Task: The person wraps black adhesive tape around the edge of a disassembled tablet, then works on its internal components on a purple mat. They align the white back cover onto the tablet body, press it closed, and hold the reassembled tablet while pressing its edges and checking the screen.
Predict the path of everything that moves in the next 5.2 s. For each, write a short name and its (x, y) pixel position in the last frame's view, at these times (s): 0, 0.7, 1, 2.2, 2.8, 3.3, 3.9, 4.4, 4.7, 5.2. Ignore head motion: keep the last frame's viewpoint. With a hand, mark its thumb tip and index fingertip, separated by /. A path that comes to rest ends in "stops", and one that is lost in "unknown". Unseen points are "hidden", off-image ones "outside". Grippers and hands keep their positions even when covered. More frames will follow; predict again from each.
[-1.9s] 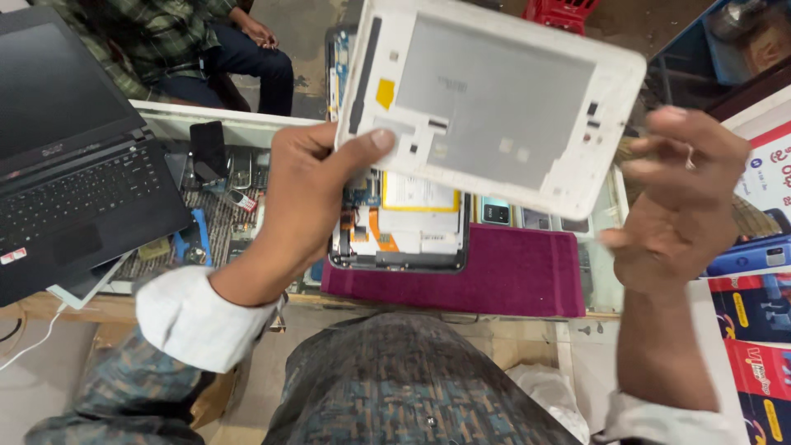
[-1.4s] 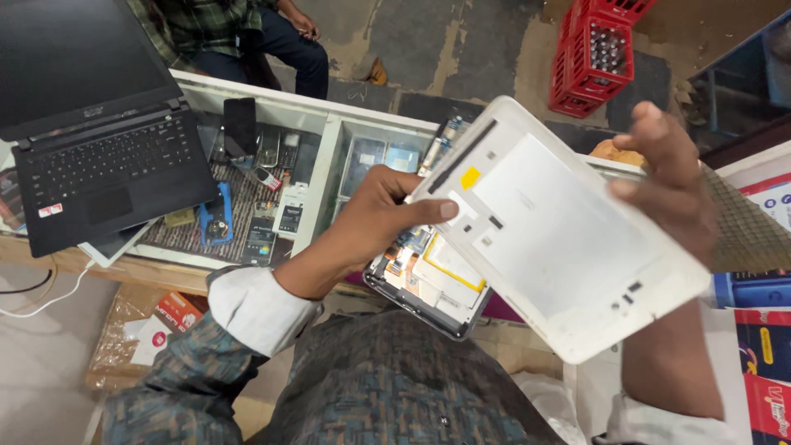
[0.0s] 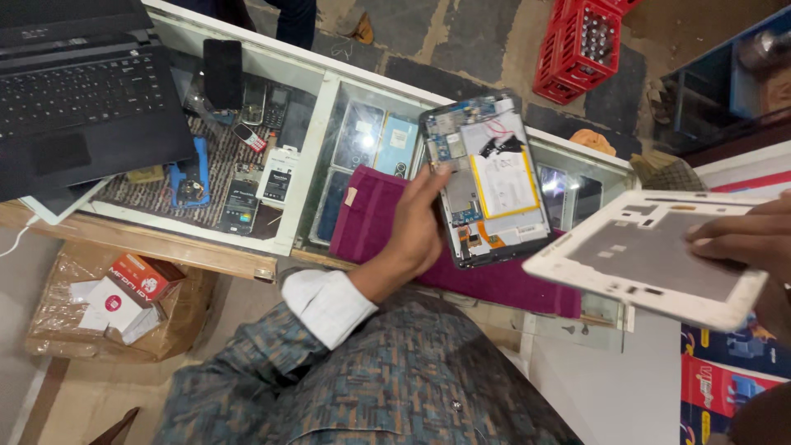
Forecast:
black tablet body: (487, 180) (498, 137) (468, 86) (517, 178) (534, 194) (523, 190) (503, 204) (518, 210) (521, 222) (517, 214)
silver-white tablet back cover: (655, 253) (549, 229) (503, 172) (533, 187) (534, 200) (523, 192) (503, 206) (516, 217) (519, 228) (518, 218)
left hand: (439, 174)/(458, 166) (395, 157)/(491, 143) (381, 161)/(483, 153) (501, 206)/(513, 198) (503, 221)/(513, 206) (493, 202)/(500, 181) (475, 213)/(481, 194) (474, 232)/(480, 215) (478, 243)/(489, 221) (489, 218)/(503, 195)
right hand: (707, 259)/(694, 243) (593, 265)/(611, 240) (533, 194)/(538, 175) (564, 193)/(574, 173) (565, 213)/(596, 184) (563, 196)/(578, 178) (533, 215)/(544, 207) (552, 226)/(563, 212) (566, 221)/(565, 217) (559, 219)/(560, 219)

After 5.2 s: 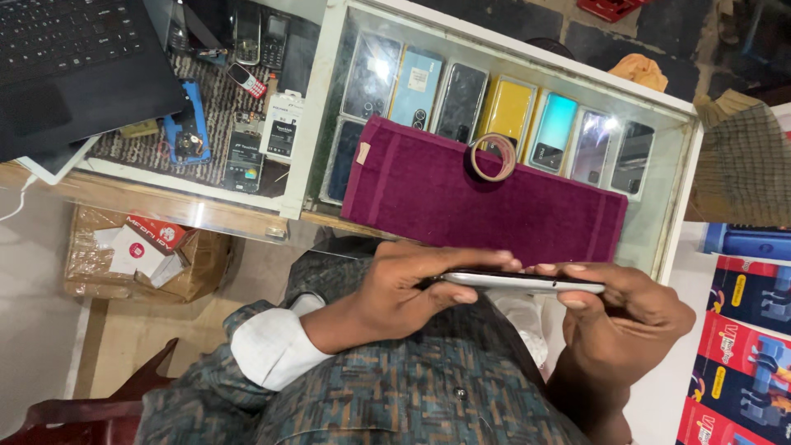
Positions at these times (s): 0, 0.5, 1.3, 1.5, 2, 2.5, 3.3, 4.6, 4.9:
black tablet body: (517, 277) (515, 290) (486, 277) (480, 275) (490, 302) (490, 286) (430, 208) (457, 214) (450, 220)
silver-white tablet back cover: (517, 283) (515, 297) (485, 284) (479, 279) (490, 309) (490, 291) (430, 209) (454, 225) (447, 232)
left hand: (474, 295)/(498, 255) (474, 297)/(495, 272) (444, 282)/(460, 259) (440, 279)/(456, 260) (454, 304)/(469, 285) (446, 283)/(460, 268) (355, 171)/(387, 176) (407, 209)/(395, 186) (418, 230)/(403, 200)
right hand: (572, 285)/(575, 274) (526, 299)/(547, 275) (547, 297)/(555, 287) (539, 293)/(544, 283) (542, 311)/(545, 306) (550, 299)/(551, 292) (492, 246)/(493, 235) (503, 245)/(518, 230) (485, 252)/(497, 236)

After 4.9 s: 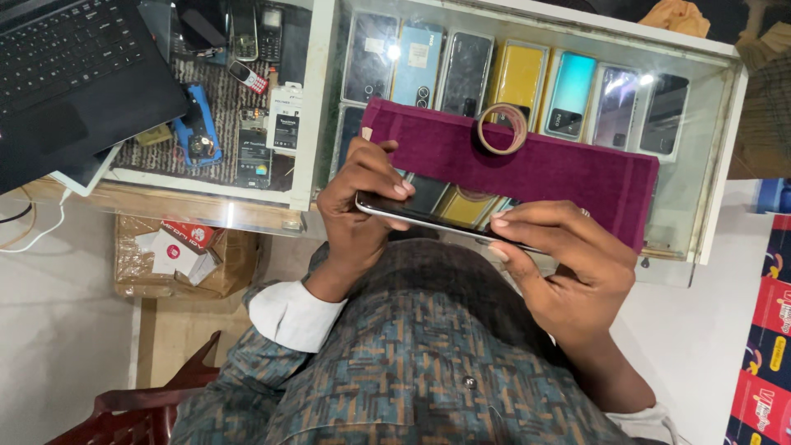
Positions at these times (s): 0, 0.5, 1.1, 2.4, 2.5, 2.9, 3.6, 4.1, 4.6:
black tablet body: (452, 213) (460, 211) (454, 206) (470, 197) (456, 201) (443, 204) (431, 187) (434, 192) (419, 180)
silver-white tablet back cover: (450, 226) (458, 224) (449, 217) (467, 202) (454, 207) (441, 209) (428, 190) (431, 195) (416, 183)
left hand: (419, 226)/(401, 195) (427, 221)/(411, 193) (425, 212)/(407, 187) (417, 167)/(391, 102) (442, 204)/(423, 153) (428, 209)/(416, 180) (365, 149)/(389, 147) (362, 142)/(387, 141) (389, 167)/(409, 161)
right hand: (492, 244)/(503, 226) (493, 237)/(507, 215) (498, 232)/(514, 216) (493, 231)/(514, 217) (484, 233)/(504, 219) (479, 242)/(499, 227) (463, 225)/(474, 206) (465, 233)/(478, 210) (429, 209)/(444, 199)

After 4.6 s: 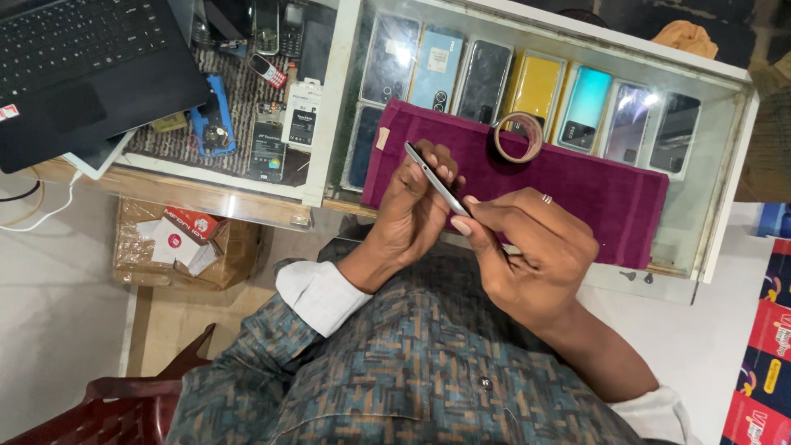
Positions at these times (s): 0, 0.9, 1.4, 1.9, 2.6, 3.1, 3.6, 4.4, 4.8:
black tablet body: (442, 184) (435, 172) (430, 172) (430, 173) (430, 173) (431, 173) (435, 184) (437, 168) (465, 197)
silver-white tablet back cover: (439, 187) (432, 176) (428, 176) (427, 176) (427, 176) (428, 176) (432, 188) (434, 173) (460, 199)
left hand: (413, 169)/(432, 164) (375, 132)/(395, 131) (362, 128)/(384, 129) (361, 129)/(384, 132) (372, 136)/(394, 137) (372, 135)/(391, 141) (372, 136)/(395, 138) (382, 134)/(415, 136) (413, 147)/(441, 147)
right hand: (452, 213)/(468, 204) (494, 235)/(504, 228) (495, 227)/(496, 220) (492, 228)/(496, 219) (482, 221)/(491, 222) (486, 225)/(490, 222) (491, 247)/(474, 188) (485, 221)/(499, 209) (489, 226)/(511, 209)

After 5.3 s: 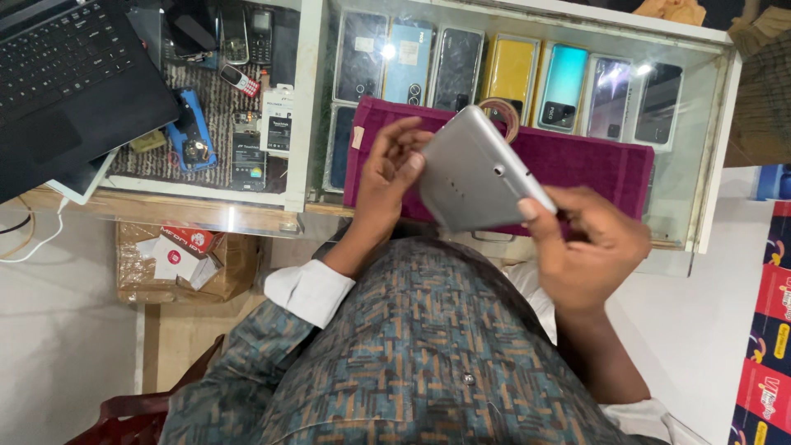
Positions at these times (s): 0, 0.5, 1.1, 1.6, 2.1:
black tablet body: (482, 173) (435, 167) (383, 205) (399, 238) (351, 273)
silver-white tablet back cover: (480, 174) (435, 167) (372, 213) hidden hidden
left hand: (425, 155)/(423, 125) (410, 153)/(422, 157) (376, 185)/(400, 198) (339, 235)/(411, 179) (285, 288)/(352, 210)
right hand: (528, 196)/(537, 186) (469, 192)/(465, 185) outside/(617, 434) unknown

